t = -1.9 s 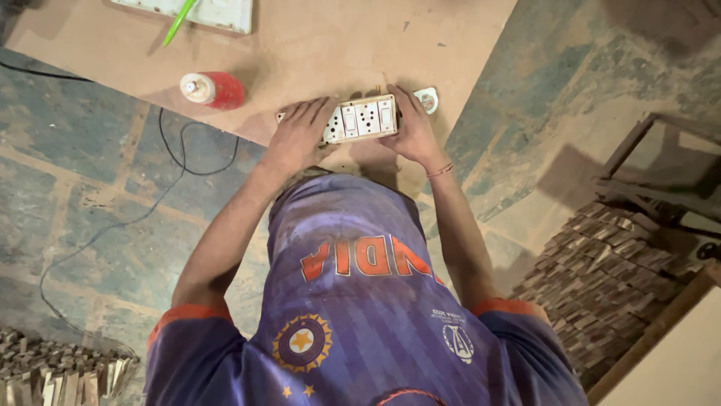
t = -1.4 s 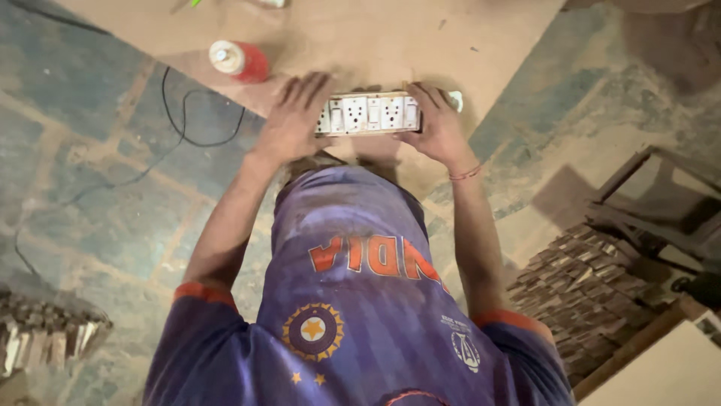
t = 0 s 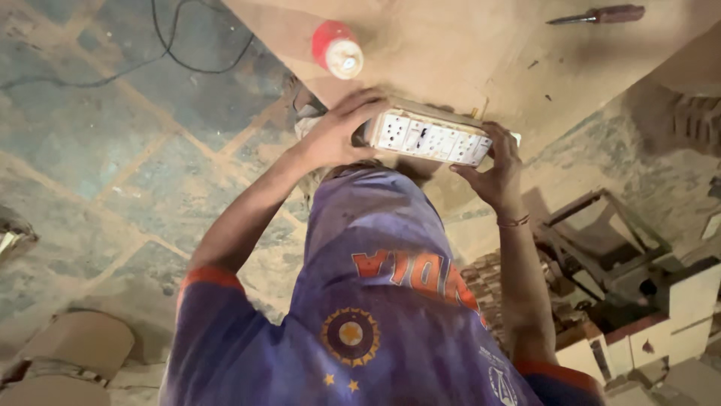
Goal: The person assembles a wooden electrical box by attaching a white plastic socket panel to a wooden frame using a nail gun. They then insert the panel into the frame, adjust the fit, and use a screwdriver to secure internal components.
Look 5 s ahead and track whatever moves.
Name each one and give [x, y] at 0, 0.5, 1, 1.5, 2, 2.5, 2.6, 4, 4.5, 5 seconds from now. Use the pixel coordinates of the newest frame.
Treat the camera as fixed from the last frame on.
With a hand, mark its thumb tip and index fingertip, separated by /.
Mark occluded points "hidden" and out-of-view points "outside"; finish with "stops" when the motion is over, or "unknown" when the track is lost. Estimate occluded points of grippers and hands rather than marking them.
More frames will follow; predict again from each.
white plastic socket panel: [431, 139] [403, 165] [382, 180] [383, 163] [385, 107] [399, 120] [403, 122] [446, 133] [463, 127] [462, 134]
wooden box frame: [434, 126] [407, 137] [389, 151] [387, 136] [404, 129] [418, 148] [421, 152] [457, 168] stops
left hand: [371, 156]/[386, 104] [350, 174]/[360, 127] [331, 189]/[341, 147] [370, 197]/[396, 154] [366, 140]/[397, 90] [397, 152]/[407, 93] [398, 150]/[404, 99] [438, 154]/[448, 108] [458, 151]/[475, 97] [456, 159]/[467, 104]
right hand: [451, 166]/[483, 126] [430, 185]/[460, 151] [418, 201]/[446, 164] [402, 191]/[453, 147] [397, 144]/[454, 101] [447, 129]/[474, 81] [450, 137]/[476, 88] [520, 154]/[531, 98] [540, 155]/[543, 98] [537, 139]/[539, 101]

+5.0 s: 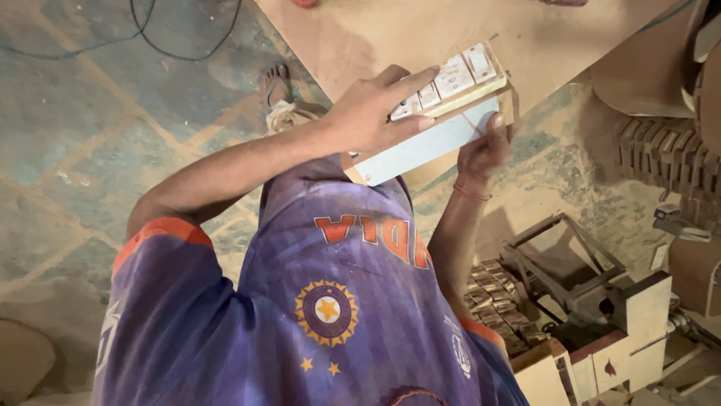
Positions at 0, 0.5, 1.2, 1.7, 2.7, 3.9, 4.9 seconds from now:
white plastic socket panel: [428, 99] [415, 97] [417, 103] [390, 136] [389, 147] [349, 121] [355, 159]
wooden box frame: [428, 139] [428, 134] [423, 137] [414, 163] [411, 169] [358, 100] [355, 131]
left hand: [422, 125]/[433, 69] [416, 116]/[425, 69] [404, 117]/[417, 77] [364, 174]/[389, 115] [364, 187]/[392, 127] [337, 145]/[374, 116] [311, 141]/[323, 119]
right hand: [499, 117]/[501, 85] [497, 109]/[500, 77] [498, 113]/[496, 83] [455, 180]/[488, 121] [438, 198]/[471, 140] [377, 152]/[402, 112] [388, 187]/[408, 137]

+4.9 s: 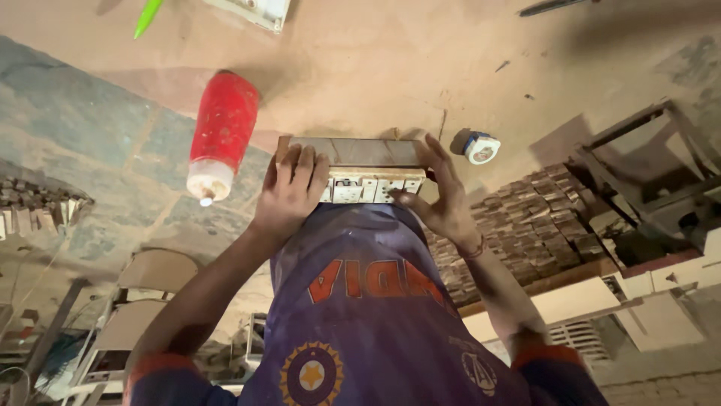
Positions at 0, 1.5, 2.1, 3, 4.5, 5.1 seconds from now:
white plastic socket panel: [358, 187] [354, 144] [361, 180] [360, 237] [388, 217] [377, 218]
wooden box frame: [355, 155] [353, 118] [366, 154] [370, 209] [399, 223] [388, 215]
left hand: [313, 175]/[318, 154] [337, 150]/[279, 97] [343, 173]/[290, 138] [339, 210]/[267, 207] [311, 220]/[306, 261] [342, 207]/[306, 244]
right hand: [396, 207]/[415, 149] [388, 153]/[419, 111] [389, 183]/[446, 141] [396, 232]/[486, 220] [443, 243]/[472, 268] [420, 230]/[472, 265]

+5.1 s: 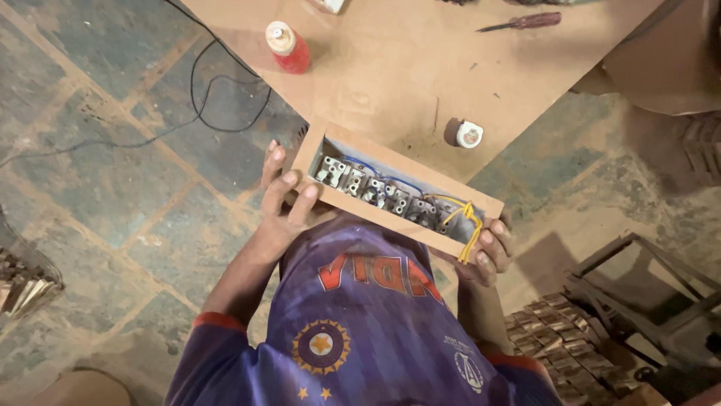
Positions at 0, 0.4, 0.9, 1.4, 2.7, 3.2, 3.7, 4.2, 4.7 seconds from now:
white plastic socket panel: [383, 195] [380, 156] [379, 145] [376, 148] [366, 115] [333, 174] [317, 195] [321, 221] [328, 209]
wooden box frame: [394, 192] [384, 132] [382, 141] [378, 142] [366, 129] [359, 186] [344, 204] [322, 221] [332, 208]
left hand: [349, 198]/[315, 188] [360, 161]/[332, 90] [370, 137]/[346, 98] [342, 160]/[361, 108] [365, 144]/[402, 96] [360, 193]/[351, 139] [326, 206]/[349, 190] [294, 234]/[323, 205] [300, 217]/[340, 198]
right hand: [425, 235]/[483, 250] [406, 173]/[440, 133] [404, 147]/[421, 144] [404, 176]/[421, 136] [393, 161]/[445, 119] [383, 209]/[399, 176] [370, 180]/[384, 160] [338, 263]/[346, 256] [342, 260]/[349, 250]

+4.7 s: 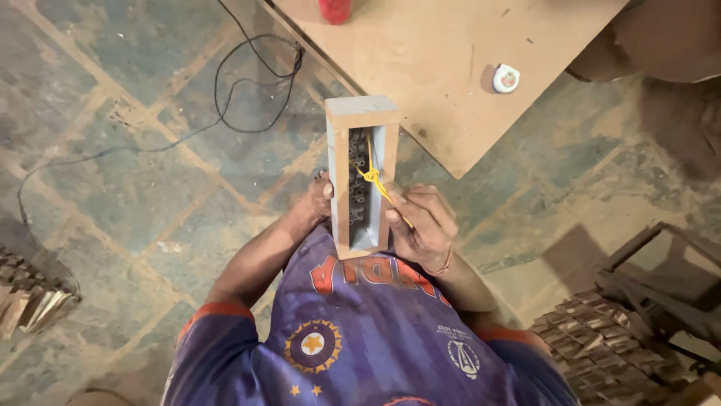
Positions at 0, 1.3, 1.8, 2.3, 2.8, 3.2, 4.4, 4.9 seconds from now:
white plastic socket panel: [358, 180] [373, 136] [394, 96] [385, 73] [385, 72] [383, 77] [396, 95] [395, 110]
wooden box frame: [363, 177] [405, 145] [414, 108] [391, 80] stops
red-handled screwdriver: outside outside outside outside outside outside hidden [480, 102]
left hand: [331, 188]/[369, 170] [399, 165]/[383, 94] [392, 141]/[395, 63] [384, 100]/[424, 48] [379, 96]/[408, 32] [392, 106]/[401, 41] [412, 125]/[419, 65] [432, 132]/[432, 83]
right hand: [385, 206]/[393, 193] [451, 175]/[491, 147] [427, 181]/[461, 155] [429, 171]/[457, 146] [432, 141]/[444, 116] [421, 130]/[423, 125] unknown

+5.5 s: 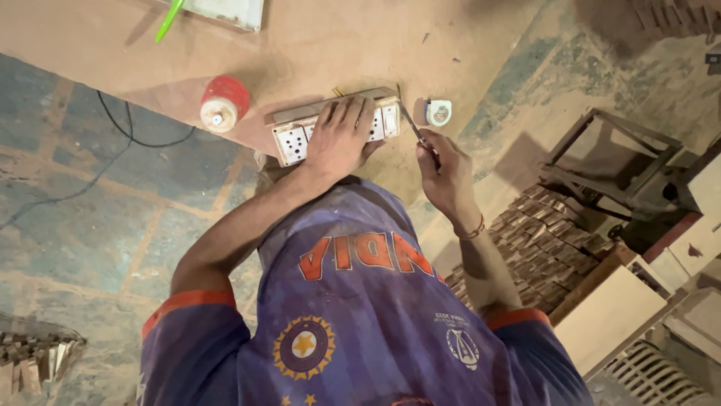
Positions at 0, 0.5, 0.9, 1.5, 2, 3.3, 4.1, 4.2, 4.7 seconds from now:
white plastic socket panel: [337, 132] [316, 126] [311, 102] [311, 114] [314, 117] [326, 130] [334, 131] [335, 132] [346, 132]
red-handled screwdriver: [420, 138] [420, 126] [381, 95] [390, 90] [390, 97] [388, 106] [384, 103] [382, 105] [389, 104]
left hand: [379, 144]/[369, 99] [349, 141]/[339, 92] [342, 115]/[324, 74] [305, 65]/[338, 74] [302, 60]/[347, 76] [316, 69]/[370, 91] [341, 88]/[363, 88] [347, 90]/[363, 91] [369, 125]/[362, 89]
right hand: [422, 148]/[423, 132] [412, 145]/[418, 126] [352, 129]/[373, 74] [360, 116]/[379, 71] [363, 119]/[380, 85] [366, 122]/[382, 95] [366, 122]/[378, 95] [367, 119]/[378, 95] [374, 115]/[383, 89]

